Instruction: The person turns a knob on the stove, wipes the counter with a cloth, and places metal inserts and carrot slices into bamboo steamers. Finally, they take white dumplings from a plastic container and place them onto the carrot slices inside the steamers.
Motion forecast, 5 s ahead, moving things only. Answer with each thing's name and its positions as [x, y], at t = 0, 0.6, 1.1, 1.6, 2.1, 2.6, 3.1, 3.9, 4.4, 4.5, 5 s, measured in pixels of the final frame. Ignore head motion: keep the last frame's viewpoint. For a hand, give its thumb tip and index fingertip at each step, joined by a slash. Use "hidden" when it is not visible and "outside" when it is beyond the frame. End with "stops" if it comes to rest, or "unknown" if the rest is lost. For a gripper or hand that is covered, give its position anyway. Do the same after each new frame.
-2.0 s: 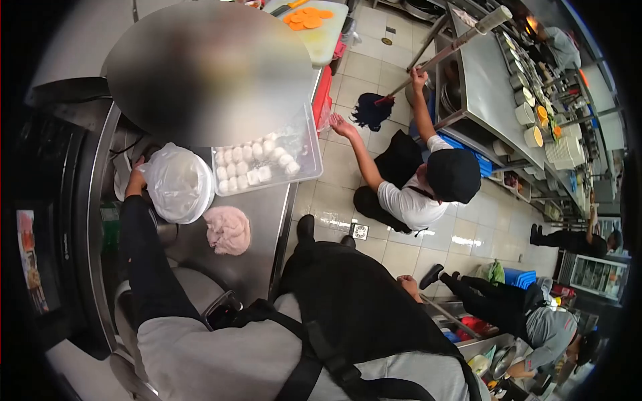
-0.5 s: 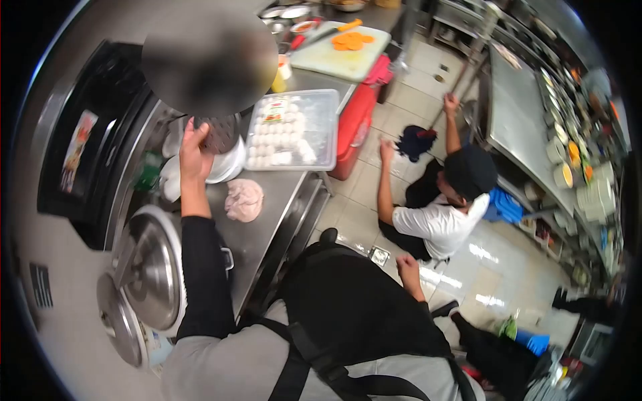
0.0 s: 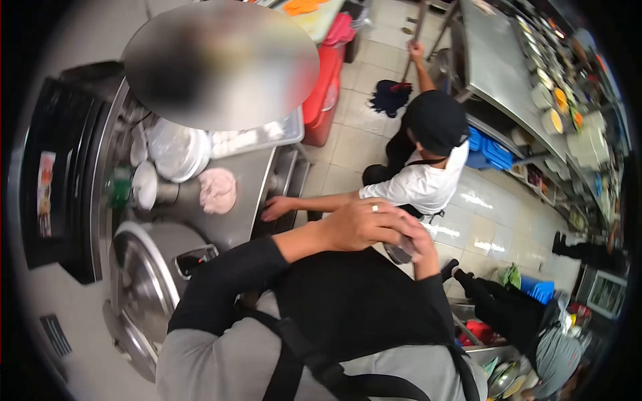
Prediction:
stack of perforated metal inserts: [399, 249] [388, 217] [361, 189] [304, 85] [296, 70] [307, 49] [351, 14] outside outside outside outside
left hand: [384, 239]/[399, 235] [379, 214]/[394, 211] [357, 187]/[376, 183] [299, 82]/[317, 80] [292, 71]/[296, 67] [306, 50]/[303, 46] [351, 12]/[349, 13] outside outside outside outside
right hand: [401, 223]/[389, 209] [400, 213]/[402, 200] [399, 211]/[396, 199] [354, 157]/[356, 136] [389, 114]/[392, 112] [457, 60]/[476, 53] [459, 58]/[476, 51] outside outside outside outside

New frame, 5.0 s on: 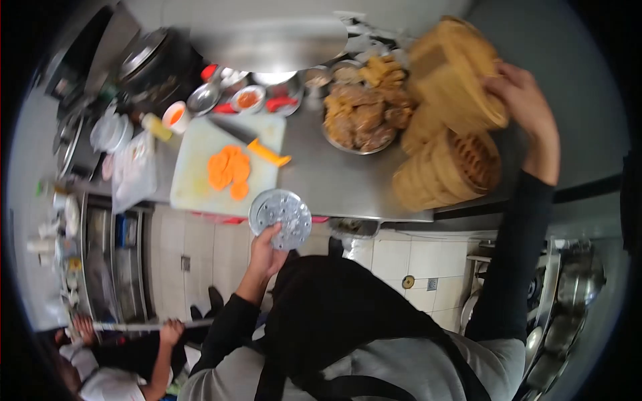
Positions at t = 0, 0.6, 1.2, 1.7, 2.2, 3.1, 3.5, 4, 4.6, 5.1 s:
stack of perforated metal inserts: [280, 220] [222, 300] outside [289, 390] [252, 340] [270, 358] [295, 368] [303, 366] [281, 322] [282, 302]
bamboo steamer basket: [453, 58] [237, 203] outside outside stops
bamboo steamer basket: [469, 102] [298, 220] [258, 375] [253, 386] stops
bamboo steamer basket: [460, 38] [460, 38] [460, 38] [460, 38] [462, 40] outside [191, 366] outside hidden hidden
bamboo steamer basket: hidden hidden hidden hidden [455, 59] [424, 37] [245, 369] outside hidden hidden
bamboo steamer basket: hidden hidden hidden hidden hidden hidden hidden hidden [450, 65] [438, 55]
left hand: [277, 225]/[283, 212] [222, 306]/[222, 293] outside [290, 396]/[283, 390] [252, 347]/[250, 336] [272, 359]/[273, 351] [295, 371]/[296, 362] [307, 368]/[302, 360] [281, 325]/[285, 321] [282, 306]/[282, 299]
right hand: [488, 77]/[485, 78] [270, 220]/[260, 206] [251, 396]/outside [227, 350]/[217, 348] [481, 23]/[487, 37] [437, 13]/[437, 8] [215, 375]/[208, 386] outside outside [454, 56]/[461, 60]

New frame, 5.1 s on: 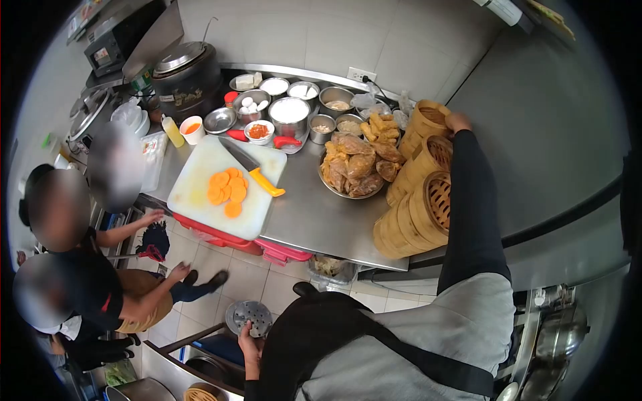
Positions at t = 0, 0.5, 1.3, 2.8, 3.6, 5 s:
stack of perforated metal inserts: [249, 319] [242, 328] [248, 360] outside outside outside
bamboo steamer basket: [429, 116] [393, 155] outside outside stops
bamboo steamer basket: [419, 134] [382, 132] hidden outside outside outside
left hand: [249, 323]/[249, 317] [243, 332]/[244, 326] [251, 364]/[253, 359] outside outside outside
right hand: [444, 118]/[451, 123] [419, 140]/[422, 148] unknown

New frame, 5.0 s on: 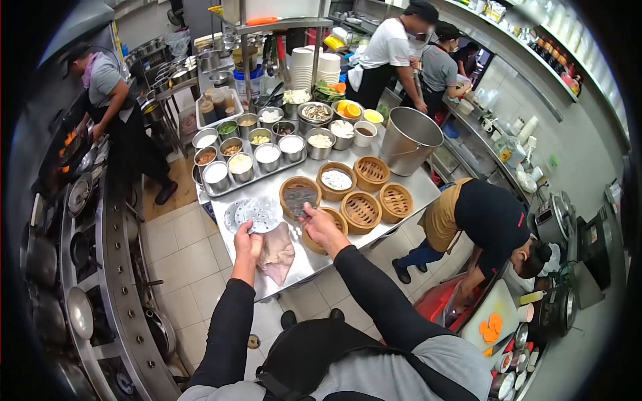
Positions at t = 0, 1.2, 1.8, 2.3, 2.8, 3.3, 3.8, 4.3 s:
stack of perforated metal inserts: [254, 215] [304, 246] [317, 234] [328, 242] [363, 222] [352, 200] [374, 193] [364, 191]
perforated metal insert: hidden [321, 268] [363, 211] stops
perforated metal insert: hidden hidden [336, 246] [396, 206] [390, 231] [392, 210] [394, 201] [394, 201]
left hand: [250, 220]/[251, 212] [307, 254]/[306, 242] [319, 244]/[317, 231] [327, 245]/[325, 235] [357, 225]/[356, 218] [347, 193]/[354, 193] [376, 192]/[377, 187] [360, 185]/[362, 180]
right hand: [306, 203]/[305, 204] [333, 262]/[327, 257] [350, 243]/[345, 240] [407, 210]/[407, 210] [406, 231]/[400, 226] [405, 210]/[405, 209] [393, 210]/[390, 206] [396, 207]/[391, 207]

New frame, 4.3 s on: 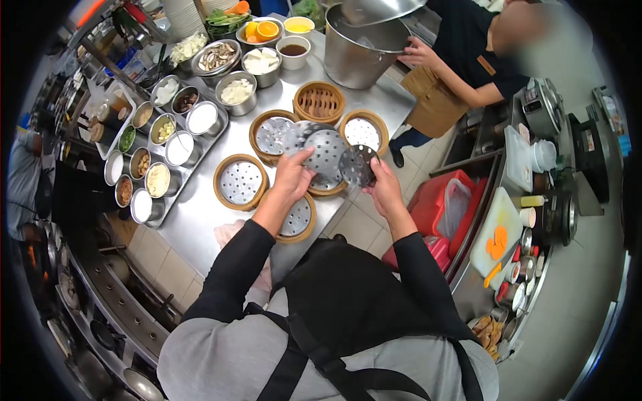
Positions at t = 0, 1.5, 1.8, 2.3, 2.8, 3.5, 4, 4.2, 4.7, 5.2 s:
stack of perforated metal inserts: [319, 150] [496, 262] [467, 251] [514, 233] stops
perforated metal insert: [359, 165] [318, 103] stops
bunch of carrot slices: [497, 243] [497, 243] [497, 243] [497, 243] [496, 246] [513, 256] [480, 239] [466, 244] [428, 242] [444, 245]
left hand: [311, 149]/[311, 137] [452, 244]/[449, 239] [471, 258]/[472, 248] [434, 239]/[430, 231] [423, 244]/[427, 236] [480, 245]/[476, 247] [491, 233]/[494, 237] [483, 237]/[481, 244] [447, 234]/[446, 240] [463, 238]/[462, 245]
right hand: [370, 161]/[362, 159] [502, 274]/[505, 268] [476, 256]/[476, 246] [519, 233]/[518, 237] [508, 241]/[509, 232] [519, 257]/[521, 253] [508, 242]/[509, 237] [504, 238]/[512, 235] [512, 245]/[512, 243] [530, 250]/[532, 243]

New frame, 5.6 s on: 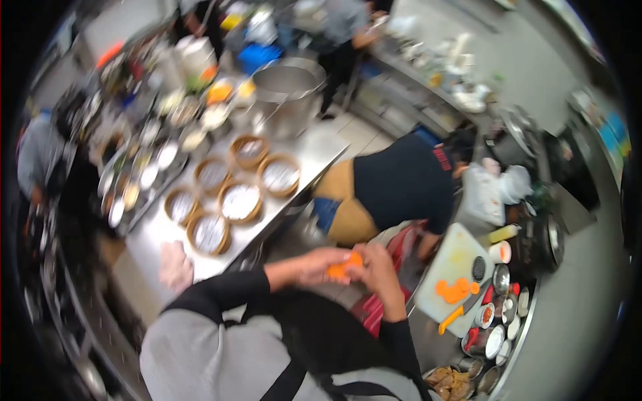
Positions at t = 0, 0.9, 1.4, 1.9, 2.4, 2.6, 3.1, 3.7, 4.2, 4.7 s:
bunch of carrot slices: [342, 267] [211, 223] [208, 219] [194, 225] [197, 221] [205, 214] [221, 194] hidden hidden [192, 220]
round carrot slice: hidden hidden hidden [217, 207] [233, 204] stops
round carrot slice: hidden hidden hidden hidden hidden hidden [228, 188] [239, 201] stops
left hand: [350, 252]/[362, 260] [203, 219]/[207, 215] [201, 213]/[204, 212] [184, 215]/[192, 212] [189, 215]/[192, 215] [197, 207]/[200, 209] [222, 188]/[222, 194] [229, 206]/[222, 196] [226, 197]/[223, 192] [186, 210]/[192, 206]
right hand: [352, 262]/[360, 250] [234, 186]/[232, 180] [230, 183]/[231, 178] [220, 205]/[223, 199] [236, 198]/[239, 192] [236, 198]/[241, 193] [225, 187]/[229, 185] [239, 207]/[239, 201] [241, 201]/[242, 198] [237, 206]/[238, 198]

